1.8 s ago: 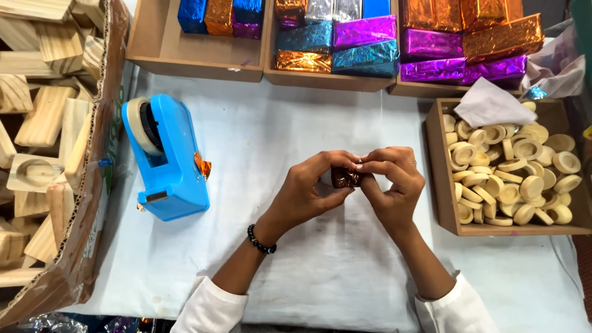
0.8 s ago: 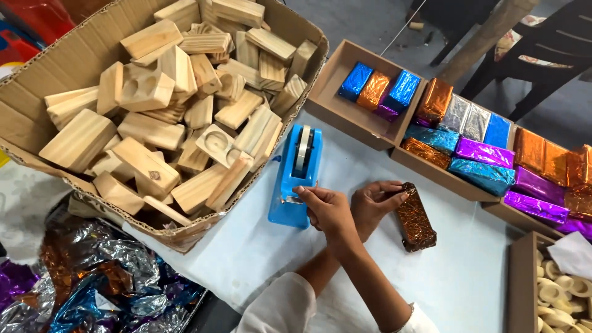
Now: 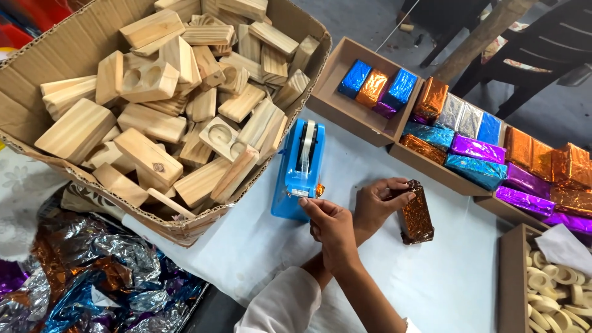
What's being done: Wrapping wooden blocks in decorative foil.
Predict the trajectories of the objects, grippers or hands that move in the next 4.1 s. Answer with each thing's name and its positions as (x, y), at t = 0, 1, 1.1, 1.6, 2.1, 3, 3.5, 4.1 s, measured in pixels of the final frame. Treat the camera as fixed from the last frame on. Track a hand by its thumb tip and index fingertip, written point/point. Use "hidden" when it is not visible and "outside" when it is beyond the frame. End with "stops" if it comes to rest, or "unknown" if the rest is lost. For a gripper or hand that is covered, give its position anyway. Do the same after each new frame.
wooden block wrapped in copper foil: (415, 213) (417, 219) (427, 216) (437, 239) (444, 245) (426, 223) (412, 210) (403, 210)
left hand: (409, 195)/(408, 184) (423, 219)/(422, 205) (424, 228)/(426, 212) (450, 269)/(456, 259) (440, 271)/(449, 265) (420, 227)/(429, 212) (409, 207)/(420, 195) (398, 198)/(397, 186)
right hand: (304, 201)/(300, 204) (328, 222)/(331, 216) (371, 230)/(374, 222) (452, 263)/(459, 237) (468, 267)/(459, 239) (470, 249)/(445, 242) (464, 242)/(446, 236) (448, 243)/(434, 239)

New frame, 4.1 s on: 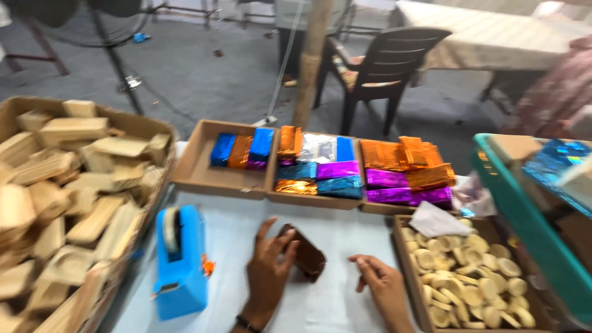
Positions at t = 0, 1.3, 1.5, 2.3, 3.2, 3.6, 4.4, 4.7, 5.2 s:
wooden block wrapped in copper foil: (303, 253) (323, 273) (322, 275) (328, 277) (322, 271) (321, 273) (311, 265) (312, 263) (316, 278)
left hand: (294, 243)/(290, 231) (310, 270)/(314, 256) (316, 274)/(309, 258) (315, 280)/(311, 266) (317, 275)/(316, 266) (312, 267)/(313, 267) (306, 267)/(299, 255) (303, 265)/(306, 261) (312, 275)/(315, 275)
right hand: (360, 261)/(350, 261) (348, 277)/(349, 261) (376, 272)/(374, 266) (356, 285)/(362, 257) (347, 278)/(355, 263) (346, 285)/(352, 278) (375, 304)/(371, 283) (322, 292)/(336, 284) (344, 291)/(338, 286)

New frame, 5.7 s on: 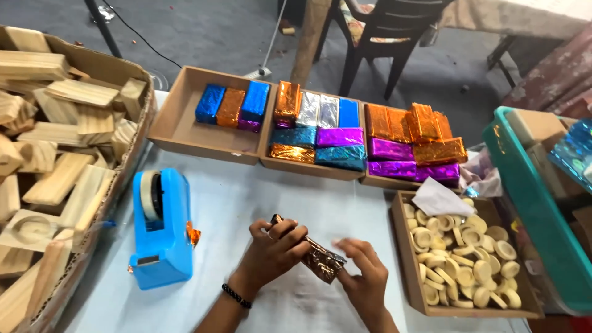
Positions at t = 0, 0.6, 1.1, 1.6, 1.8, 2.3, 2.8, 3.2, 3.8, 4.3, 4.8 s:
wooden block wrapped in copper foil: (313, 253) (308, 239) (328, 241) (319, 224) (319, 232) (316, 242) (314, 240) (312, 241) (312, 239) (316, 238) (320, 243)
left hand: (303, 247)/(304, 241) (298, 247)/(299, 226) (325, 263)/(309, 225) (324, 245)/(308, 218) (324, 248)/(310, 221) (321, 255)/(311, 226) (319, 254)/(308, 225) (300, 234)/(314, 225) (296, 221)/(314, 224) (322, 250)/(321, 230) (316, 236)/(325, 233)
right hand: (333, 262)/(338, 246) (330, 264)/(337, 257) (350, 258)/(371, 240) (331, 243)/(331, 221) (327, 266)/(328, 218) (352, 248)/(348, 242) (331, 233)/(327, 216) (337, 247)/(336, 221) (325, 254)/(330, 247) (327, 269)/(339, 211) (327, 238)/(324, 230)

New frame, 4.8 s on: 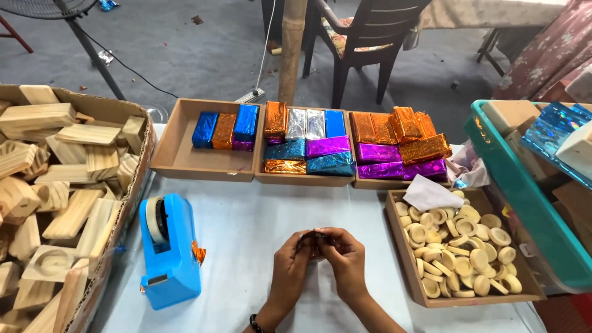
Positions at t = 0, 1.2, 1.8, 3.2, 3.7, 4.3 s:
wooden block wrapped in copper foil: (314, 246) (308, 232) (303, 233) (313, 245) stops
left hand: (308, 239)/(318, 235) (315, 265)/(316, 232) (306, 261)/(306, 231) (308, 235)/(312, 225) (293, 226)/(308, 224) (302, 232)/(311, 225)
right hand: (322, 239)/(318, 232) (337, 239)/(326, 232) (325, 236)/(325, 223) stops

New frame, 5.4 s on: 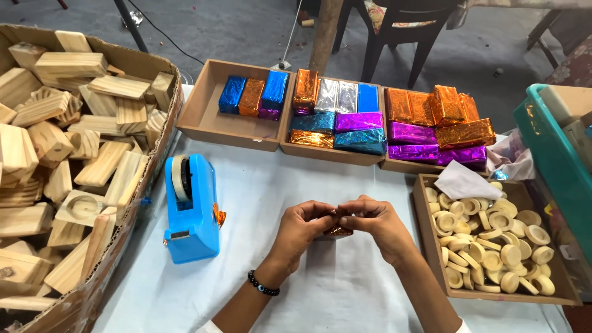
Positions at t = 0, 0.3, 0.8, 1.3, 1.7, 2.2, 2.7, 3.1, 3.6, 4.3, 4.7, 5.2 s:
wooden block wrapped in copper foil: (335, 228) (328, 223) (335, 222) (337, 228) (337, 225) (334, 220) (315, 205) (315, 206) (321, 214) (327, 219) stops
left hand: (333, 215)/(336, 213) (339, 239)/(337, 207) (318, 202)/(334, 205) (335, 212)/(339, 207) (338, 213)/(337, 205) (339, 222)/(336, 201) (297, 194)/(298, 184) (302, 190)/(302, 184) (322, 209)/(313, 195) (343, 237)/(338, 230) (344, 235)/(338, 230) (346, 234)/(351, 220)
right hand: (344, 221)/(339, 211) (348, 219)/(348, 219) (349, 218)/(351, 201) (344, 219)/(341, 207) (347, 213)/(344, 207) (359, 217)/(351, 204) (223, 223)/(215, 219) (201, 229)/(201, 233) (241, 264)/(241, 259) (350, 228)/(346, 196) (348, 232)/(347, 196) (352, 233)/(349, 197)

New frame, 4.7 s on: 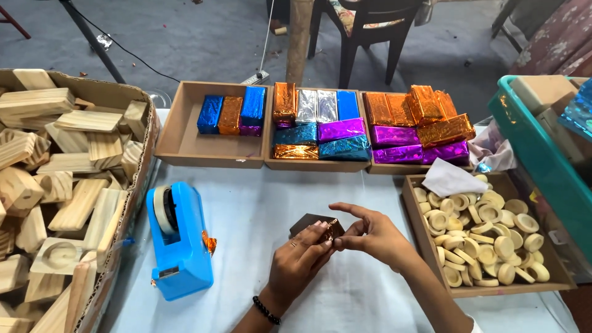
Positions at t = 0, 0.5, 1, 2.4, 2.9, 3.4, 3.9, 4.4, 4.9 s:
wooden block wrapped in copper foil: (317, 229) (317, 230) (308, 223) (317, 230) (305, 218) (301, 218) (300, 219) (321, 245) (317, 253)
left hand: (333, 247)/(326, 243) (334, 246)/(337, 231) (317, 236)/(304, 221) (330, 246)/(319, 238) (314, 231)/(305, 209) (316, 226)/(304, 211) (315, 227)/(297, 201) (340, 278)/(336, 219) (308, 264)/(327, 230)
right hand: (337, 244)/(332, 207) (340, 244)/(333, 207) (348, 245)/(345, 203) (331, 239)/(338, 194) (317, 232)/(324, 211) (313, 233)/(317, 223) (314, 232)/(317, 224) (320, 239)/(320, 227) (321, 240)/(316, 226)

